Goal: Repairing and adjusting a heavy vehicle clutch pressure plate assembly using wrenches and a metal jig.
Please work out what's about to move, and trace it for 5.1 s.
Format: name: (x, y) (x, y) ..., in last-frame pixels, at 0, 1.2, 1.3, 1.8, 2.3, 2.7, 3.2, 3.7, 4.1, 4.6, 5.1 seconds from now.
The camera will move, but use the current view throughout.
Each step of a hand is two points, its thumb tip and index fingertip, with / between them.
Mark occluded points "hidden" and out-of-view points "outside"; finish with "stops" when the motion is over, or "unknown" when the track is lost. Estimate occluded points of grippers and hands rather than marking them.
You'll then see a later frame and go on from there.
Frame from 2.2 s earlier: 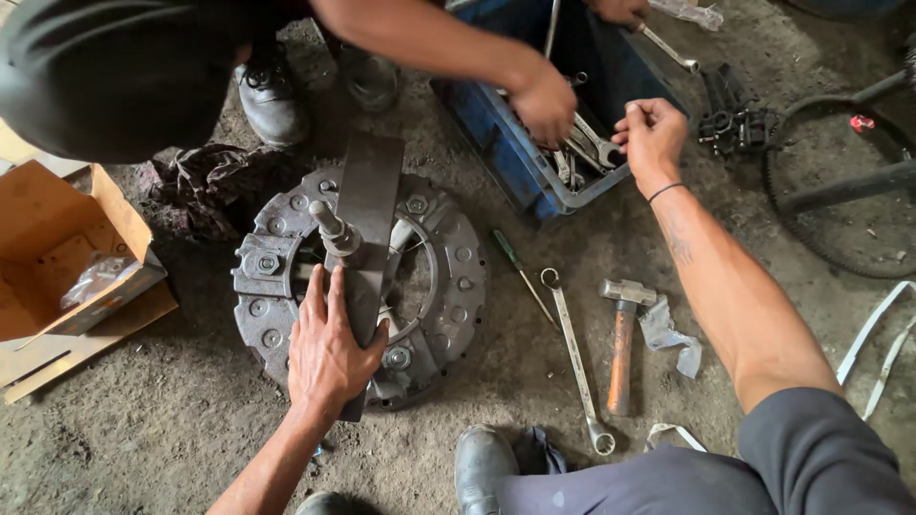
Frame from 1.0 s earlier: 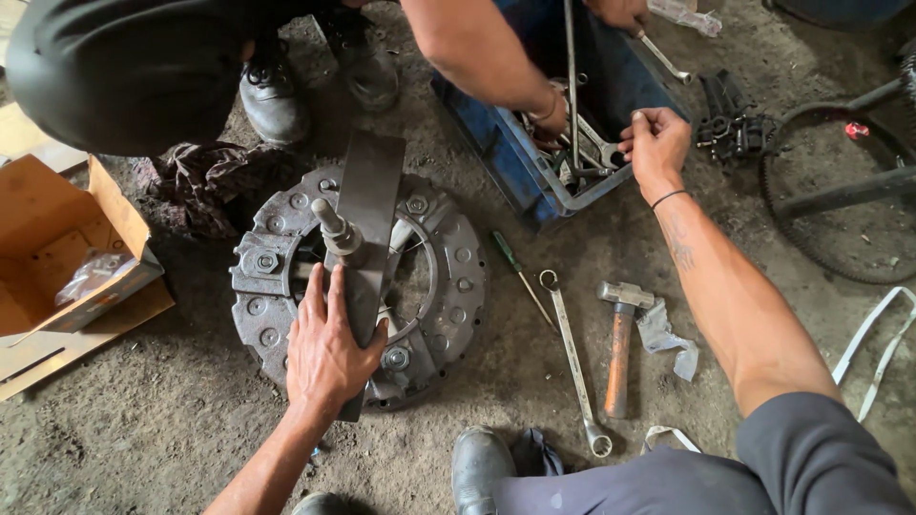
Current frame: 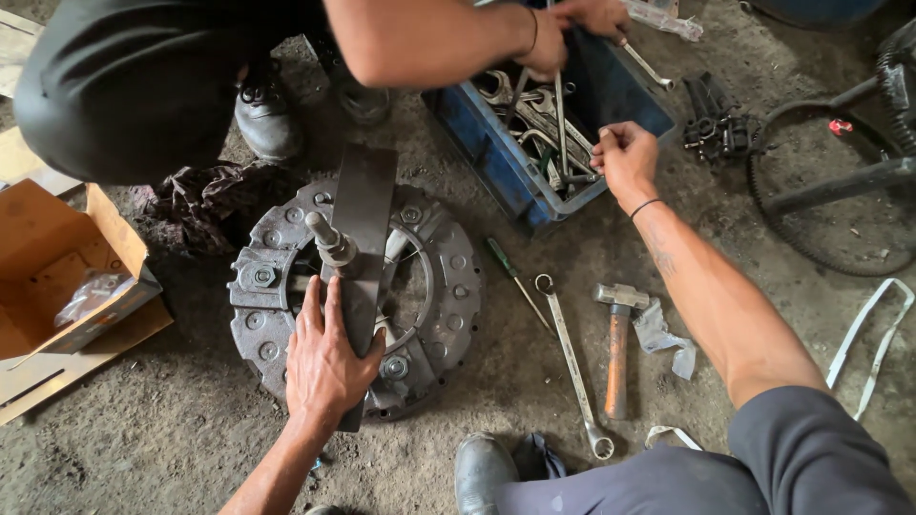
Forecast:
double-ended ring spanner: hidden (518, 305) (529, 300) (547, 288) (543, 289) (551, 275) (535, 259) (538, 266) (526, 346) (538, 279) (541, 310)
left hand: (381, 336)/(328, 273) (383, 339)/(328, 282) (398, 356)/(375, 299) (472, 285)/(439, 291) (474, 293)/(441, 296) (458, 279)/(442, 286) (470, 293)/(441, 294) (478, 296)/(445, 299) (477, 296)/(438, 295) stops
right hand: (603, 129)/(600, 134) (511, 295)/(517, 310) (511, 294)/(527, 311) (518, 287)/(537, 295) (516, 291)/(529, 295) (549, 249)/(552, 289) (545, 236)/(528, 253) (514, 269)/(525, 262) (499, 323)/(502, 338) (488, 290)/(508, 291) (497, 300)/(512, 313)

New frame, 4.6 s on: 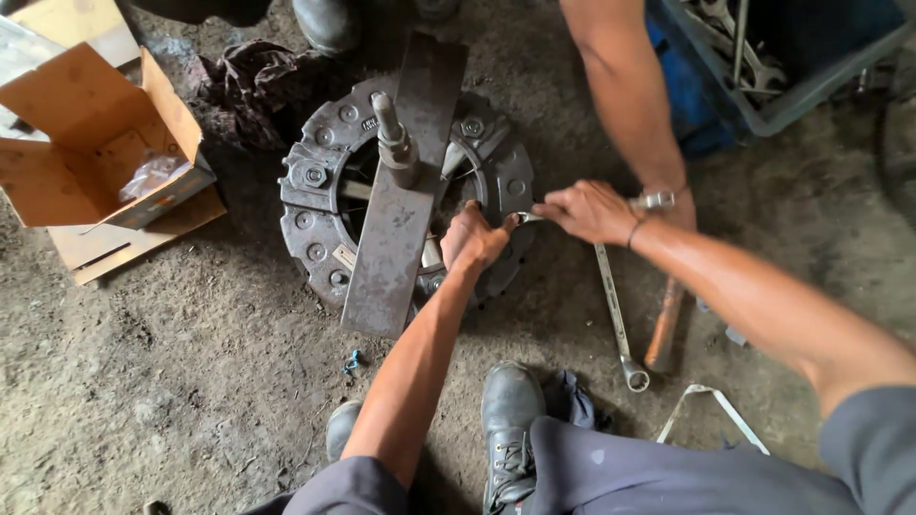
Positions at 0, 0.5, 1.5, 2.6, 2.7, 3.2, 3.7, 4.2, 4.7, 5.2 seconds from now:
double-ended ring spanner: (594, 209) (589, 243) (600, 228) (572, 258) (603, 221) (579, 179) (593, 231) (586, 188) (592, 237) (590, 214)
right hand: (536, 213)/(557, 217) (543, 225)/(556, 242) (543, 216)/(560, 228) (562, 246)/(574, 279) (575, 213)/(603, 235) (556, 188)/(585, 188) (559, 227)/(583, 247) (557, 203)/(585, 202) (563, 229)/(583, 249) (566, 223)/(584, 222)

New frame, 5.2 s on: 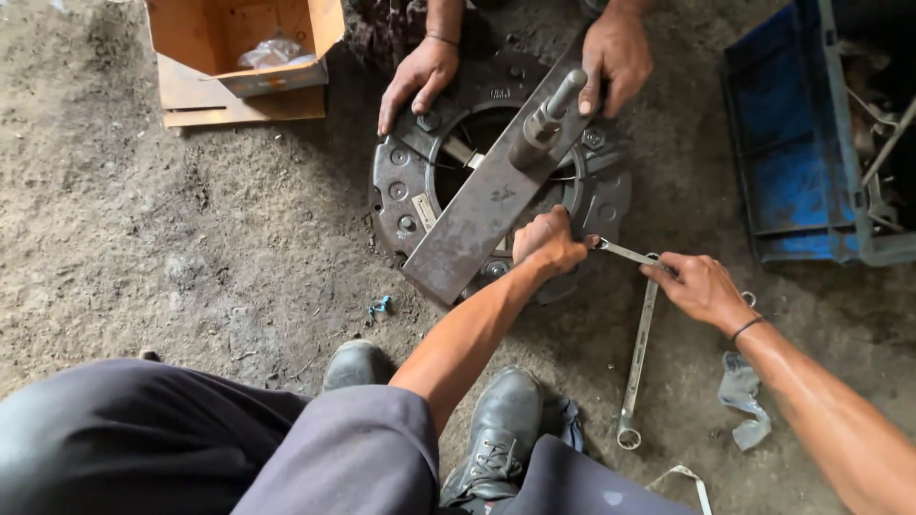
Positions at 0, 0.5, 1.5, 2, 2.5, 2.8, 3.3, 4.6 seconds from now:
double-ended ring spanner: (673, 270) (627, 309) (606, 312) (660, 287) (640, 220) (634, 100) (757, 278) (581, 342)
clutch pressure plate with bolted jig bar: (501, 177) (501, 177) (501, 177) (501, 177) (515, 191) (513, 187) (536, 190) (521, 195)
left hand: (599, 241)/(561, 225) (612, 242)/(565, 233) (605, 237)/(564, 225) (520, 190)/(508, 139) (487, 228)/(493, 226) (549, 231)/(524, 227) (582, 255)/(571, 236) (592, 269)/(546, 258)
right hand: (645, 269)/(661, 275) (628, 290)/(619, 325) (605, 288)/(599, 319) (644, 271)/(645, 292) (637, 210)/(633, 205) (631, 86)/(631, 89) (755, 268)/(729, 279) (583, 330)/(568, 342)

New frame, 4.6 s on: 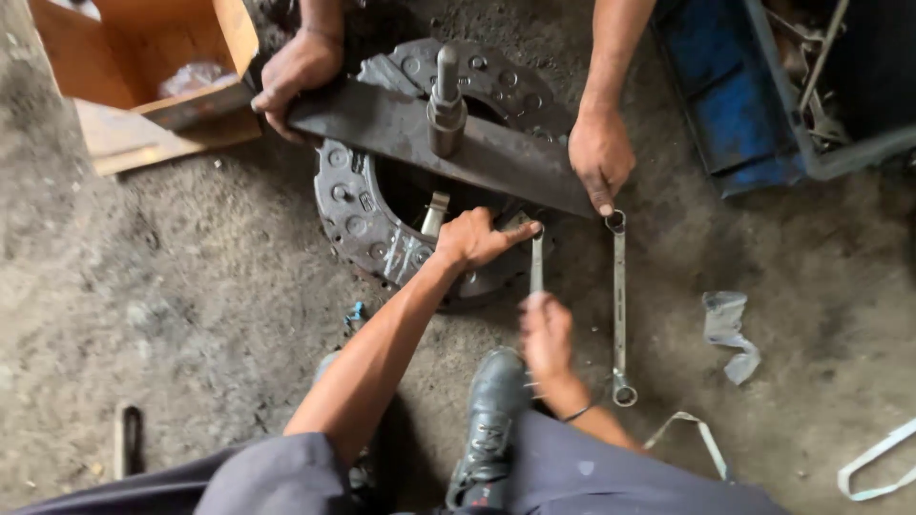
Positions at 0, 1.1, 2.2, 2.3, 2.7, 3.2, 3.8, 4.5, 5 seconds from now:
double-ended ring spanner: (537, 309) (565, 303) (554, 302) (599, 276) (527, 312) (600, 231) (608, 228) (599, 286) (606, 259)
left hand: (531, 233)/(488, 231) (529, 245)/(487, 231) (527, 242)/(491, 231) (524, 249)/(485, 234) (521, 244)/(485, 233) (522, 250)/(485, 234) (531, 249)/(493, 231) (535, 249)/(495, 231) (528, 247)/(494, 231)
right hand: (536, 297)/(524, 312) (539, 271)/(541, 295) (537, 268)/(538, 291) (549, 245)/(566, 258) (521, 285)/(522, 299) (541, 238)/(560, 241) (550, 230)/(572, 239) (555, 255)/(569, 272) (556, 249)/(568, 248)

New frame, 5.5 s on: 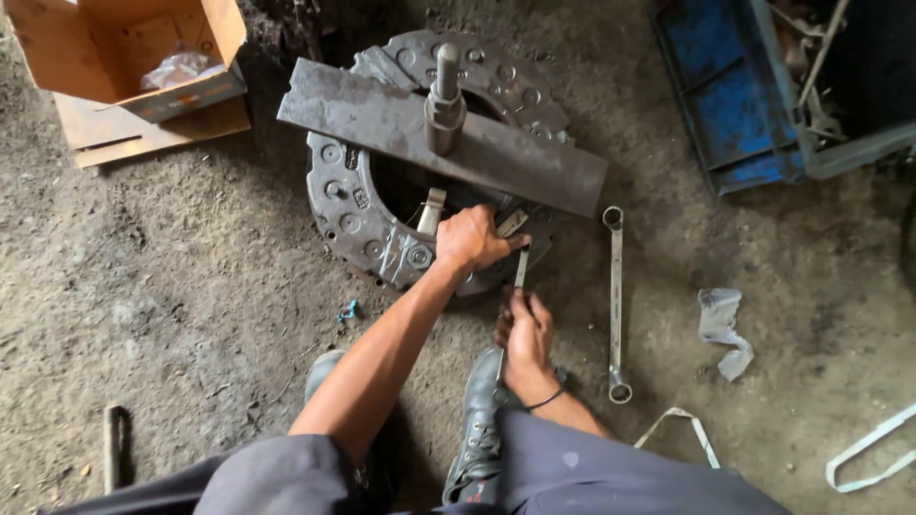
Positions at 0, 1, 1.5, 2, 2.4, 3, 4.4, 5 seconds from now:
double-ended ring spanner: (512, 315) (512, 318) (608, 248) (531, 320) (612, 241) (541, 317) (603, 260) (528, 323)
right hand: (520, 292)/(508, 296) (531, 287)/(524, 294) (562, 242)/(576, 248) (532, 296)/(526, 307) (567, 240)/(578, 242) (539, 295)/(532, 297) (568, 253)/(579, 265) (532, 300)/(519, 313)

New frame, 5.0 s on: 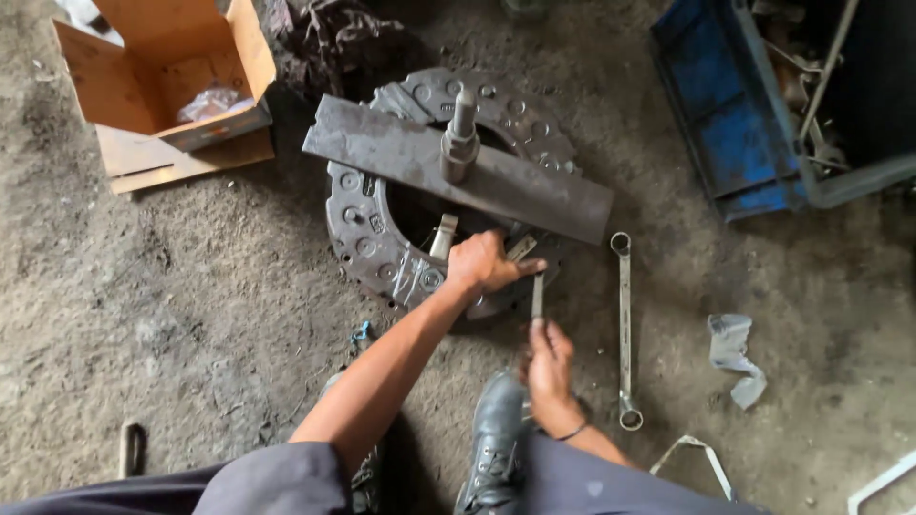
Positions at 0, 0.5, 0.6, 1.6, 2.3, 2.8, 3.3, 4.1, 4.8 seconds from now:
double-ended ring spanner: (535, 340) (614, 271) (611, 281) (635, 197) outside (569, 278) (540, 283) (478, 302) (542, 281)
clutch pressure plate with bolted jig bar: (452, 195) (452, 195) (452, 195) (446, 194) (448, 169) (449, 179) stops
left hand: (539, 265)/(499, 249) (536, 265)/(503, 245) (536, 264)/(503, 248) (374, 126)/(348, 94) (412, 241)/(343, 225) (497, 325)/(493, 308) (480, 323)/(475, 299) (404, 328)/(387, 308) (458, 288)/(450, 279)
right hand: (540, 318)/(526, 330) (582, 268)/(590, 269) (582, 277)/(587, 283) (629, 194)/(616, 190) outside (563, 269)/(557, 282) (497, 279)/(511, 277) (447, 298)/(452, 289) (493, 276)/(516, 283)

